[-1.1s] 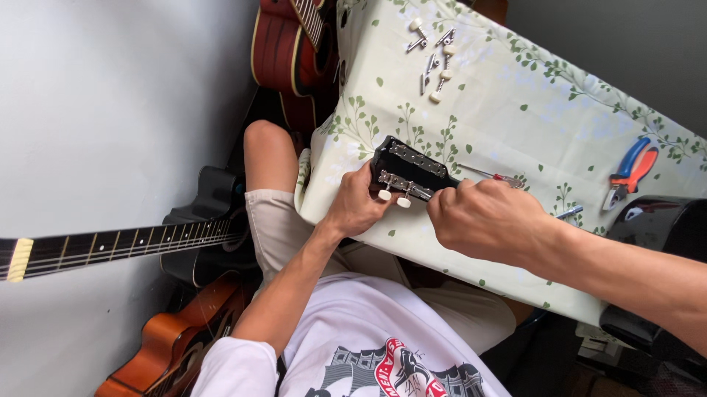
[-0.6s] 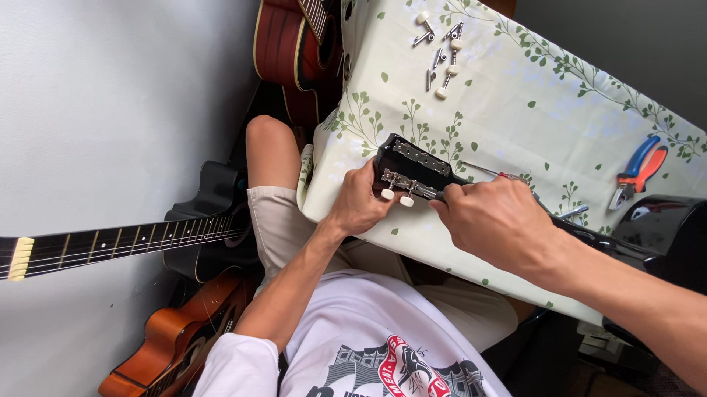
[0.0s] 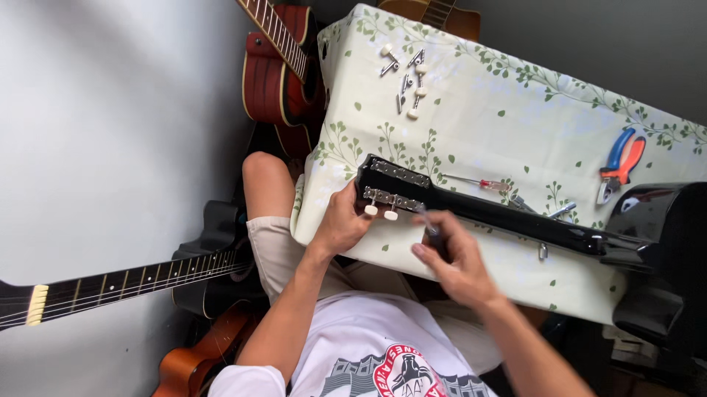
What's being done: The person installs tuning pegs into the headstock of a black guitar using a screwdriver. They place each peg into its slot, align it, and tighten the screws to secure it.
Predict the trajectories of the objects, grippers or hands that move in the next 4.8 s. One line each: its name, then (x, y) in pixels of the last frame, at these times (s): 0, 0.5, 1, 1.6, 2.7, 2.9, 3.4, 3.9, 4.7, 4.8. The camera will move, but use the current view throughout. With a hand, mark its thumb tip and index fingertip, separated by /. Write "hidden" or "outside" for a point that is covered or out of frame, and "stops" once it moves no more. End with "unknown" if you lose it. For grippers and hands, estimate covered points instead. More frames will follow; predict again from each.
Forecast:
black-handled screwdriver: (432, 229) (401, 238) (409, 232) (439, 220) (421, 211) (417, 210) (421, 211) (413, 210) (429, 213) (432, 213)
right hand: (414, 249)/(417, 222) (387, 220)/(393, 229) (393, 219)/(390, 231) (454, 223)/(454, 222) (444, 217)/(443, 223) (447, 222)/(450, 227) (444, 224)/(444, 219) (440, 222)/(448, 230) (431, 216)/(435, 211) (437, 220)/(440, 209)

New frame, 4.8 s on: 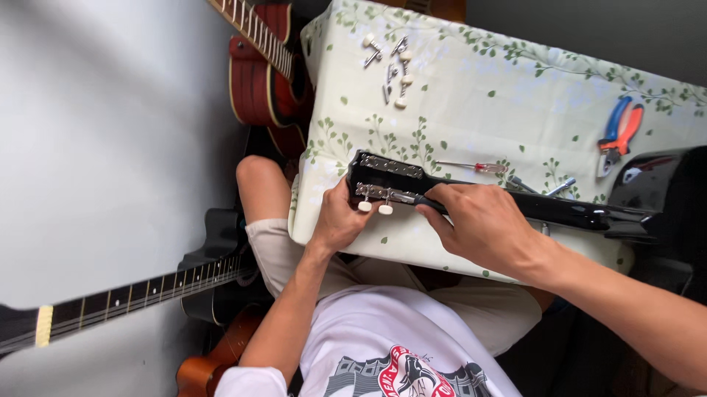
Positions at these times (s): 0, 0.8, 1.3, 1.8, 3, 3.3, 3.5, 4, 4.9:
black-handled screwdriver: (426, 202) (454, 234) (444, 232) (450, 225) (455, 211) stops
metal tuning peg with cream knob: (401, 97) (401, 97) (401, 97) (401, 97) (414, 126) (437, 207) (417, 215) (410, 208) (410, 206)
left hand: (382, 203)/(367, 190) (383, 216)/(376, 189) (398, 214)/(370, 184) (398, 199)/(379, 181) (391, 191)/(379, 177) (385, 185)/(374, 177) stops
right hand: (431, 208)/(433, 197) (478, 246)/(478, 235) (471, 244)/(474, 237) (481, 241)/(486, 233) (416, 130)/(418, 121) (438, 215)/(442, 199) (421, 221)/(428, 202) (414, 212)/(419, 194) (414, 211)/(418, 193)

